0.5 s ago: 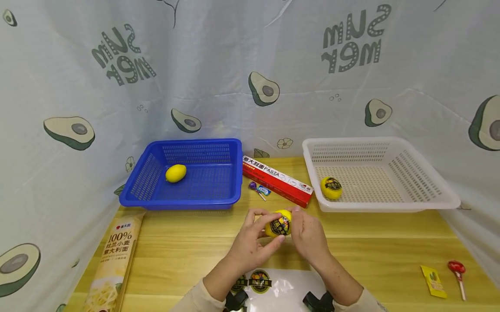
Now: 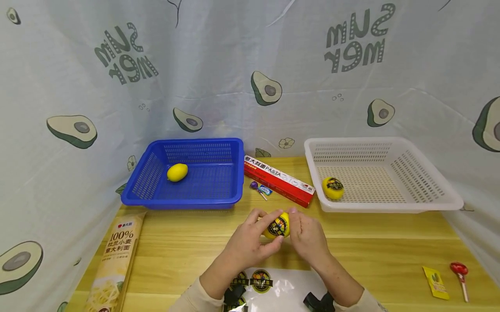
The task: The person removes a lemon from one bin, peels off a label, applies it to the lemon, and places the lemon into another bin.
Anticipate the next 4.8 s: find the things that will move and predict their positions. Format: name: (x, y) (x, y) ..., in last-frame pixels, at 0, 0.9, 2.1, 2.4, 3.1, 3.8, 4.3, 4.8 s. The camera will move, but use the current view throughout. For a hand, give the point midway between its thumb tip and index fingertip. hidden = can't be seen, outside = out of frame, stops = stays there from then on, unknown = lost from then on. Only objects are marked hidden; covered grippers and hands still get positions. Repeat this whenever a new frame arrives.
yellow lemon: (278, 225) (278, 226) (272, 226) (274, 225) (321, 172) (329, 163) (328, 164) (340, 175)
left hand: (292, 227) (290, 229) (286, 228) (288, 226) (335, 174) (343, 165) (341, 165) (331, 167)
right hand: (299, 220) (287, 217) (415, 203) stops

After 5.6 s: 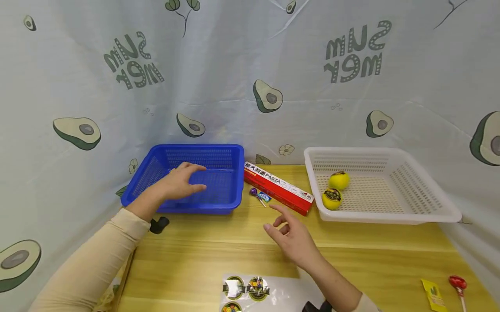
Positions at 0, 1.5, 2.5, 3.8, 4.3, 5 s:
yellow lemon: hidden (181, 165) (198, 210) (272, 243) stops
round black and gold sticker: (258, 289) (258, 289) (258, 289) (258, 289) (258, 288) (261, 274)
left hand: (216, 179) (193, 165) (214, 204) (286, 239) (257, 262) (248, 277)
right hand: (277, 216) (241, 194) (254, 187) (265, 293) (266, 292) (274, 274)

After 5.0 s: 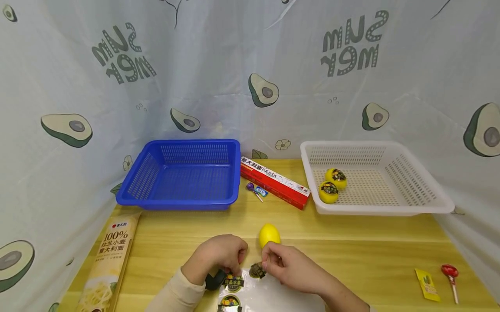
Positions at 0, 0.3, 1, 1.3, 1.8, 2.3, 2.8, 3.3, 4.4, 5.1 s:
yellow lemon: (270, 237) (270, 237) (270, 237) (270, 237) (270, 237) (270, 237) (270, 237) (270, 237) (268, 227) (273, 225)
round black and gold sticker: (258, 270) (266, 254) (270, 232) (269, 230) (270, 228) (270, 230) (270, 232) (270, 232) (269, 226) (273, 229)
left hand: (245, 273) (250, 271) (270, 239) (270, 237) (272, 230) (271, 230) (272, 233) (271, 234) (276, 224) (281, 223)
right hand: (271, 270) (282, 253) (286, 235) (286, 230) (289, 229) (289, 232) (289, 235) (288, 235) (288, 225) (282, 217)

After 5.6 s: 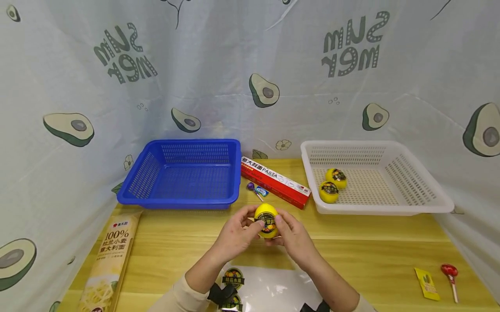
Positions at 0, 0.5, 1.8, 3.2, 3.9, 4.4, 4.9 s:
yellow lemon: (266, 221) (258, 226) (276, 222) (281, 226) (282, 225) (272, 227) (269, 225)
round black and gold sticker: (266, 223) (255, 229) (277, 221) (280, 229) (284, 229) (271, 228) (269, 225)
left hand: (275, 217) (275, 219) (284, 227) (288, 235) (286, 231) (282, 221) (281, 227)
right hand: (280, 213) (270, 222) (286, 215) (289, 217) (297, 213) (308, 215) (394, 201)

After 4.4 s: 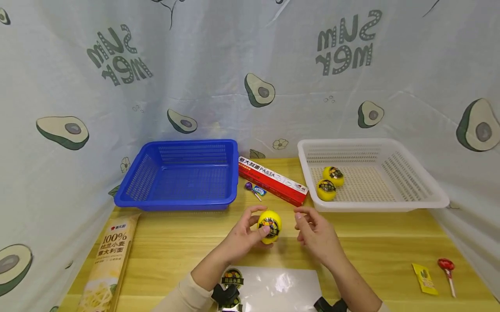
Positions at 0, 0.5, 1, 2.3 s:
yellow lemon: (270, 226) (267, 224) (268, 223) (317, 163)
round black and gold sticker: (270, 228) (267, 224) (269, 225) (318, 159)
left hand: (280, 220) (279, 226) (280, 226) (330, 164)
right hand: (305, 214) (390, 199) (387, 200) (386, 202)

